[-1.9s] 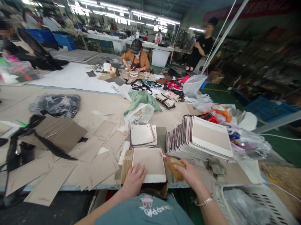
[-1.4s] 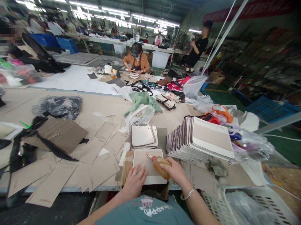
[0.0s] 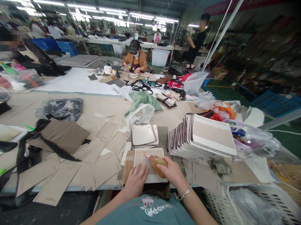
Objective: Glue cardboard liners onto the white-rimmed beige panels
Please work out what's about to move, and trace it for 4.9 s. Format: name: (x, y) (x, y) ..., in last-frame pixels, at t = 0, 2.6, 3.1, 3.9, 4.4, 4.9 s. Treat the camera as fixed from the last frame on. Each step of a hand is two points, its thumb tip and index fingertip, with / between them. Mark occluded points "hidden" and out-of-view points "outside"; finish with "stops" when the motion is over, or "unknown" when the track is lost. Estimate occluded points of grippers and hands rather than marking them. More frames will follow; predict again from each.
amber glue bottle with red nozzle: (159, 166) hidden hidden (182, 175) stops
thin white strip: hidden (127, 149) (116, 146) (138, 161) (149, 158) (150, 152)
left hand: (142, 182)/(148, 169) (126, 155)/(123, 154) (119, 147)/(118, 148) (143, 169)/(137, 161) (138, 162)/(137, 162) (139, 152)/(140, 147)

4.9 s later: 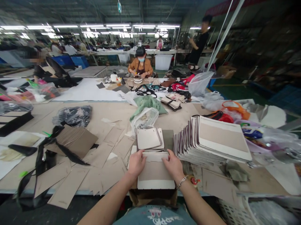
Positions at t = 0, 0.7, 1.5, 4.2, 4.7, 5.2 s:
thin white strip: (155, 156) (153, 157) (153, 157) hidden hidden (154, 150)
left hand: (144, 156)/(145, 152) (143, 177)/(146, 169) (143, 179)/(146, 171) unknown
right hand: (165, 158)/(168, 150) (152, 173)/(151, 161) (146, 174)/(146, 161) unknown

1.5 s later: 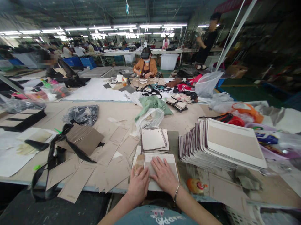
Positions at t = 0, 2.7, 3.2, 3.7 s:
thin white strip: (159, 158) hidden hidden (159, 151)

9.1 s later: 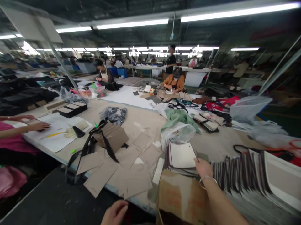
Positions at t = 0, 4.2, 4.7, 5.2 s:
white panel with rounded corners: (182, 155) (194, 212) stops
beige cardboard liner: hidden (118, 200) outside (208, 224)

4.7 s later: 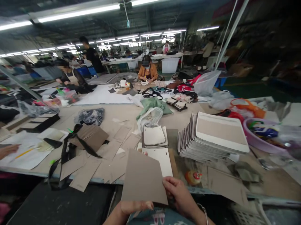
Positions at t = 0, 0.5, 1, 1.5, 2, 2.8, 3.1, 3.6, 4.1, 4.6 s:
beige cardboard liner: (143, 178) (161, 172) (156, 163) stops
left hand: (152, 207)/(159, 197) (139, 168)/(140, 175) (140, 161)/(139, 169) (142, 161)/(141, 168) (143, 161)/(141, 166) stops
right hand: (165, 181)/(162, 186) (179, 172)/(178, 175) (171, 163)/(170, 165) stops

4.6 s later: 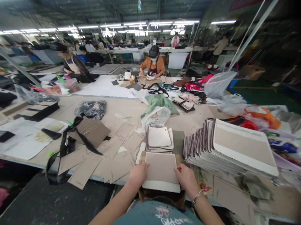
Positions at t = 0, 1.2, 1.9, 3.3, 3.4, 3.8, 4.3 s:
amber glue bottle with red nozzle: (203, 187) (203, 187) (203, 187) (201, 188) (201, 188) (186, 183) (162, 170)
left hand: (146, 164)/(144, 168) (146, 163)/(146, 162) (148, 169)/(153, 161) (148, 189)/(158, 173) (149, 189)/(157, 174) (153, 189)/(159, 174) (156, 185)/(159, 172)
right hand: (176, 169)/(176, 171) (176, 169)/(177, 169) (150, 171)/(154, 156) unknown

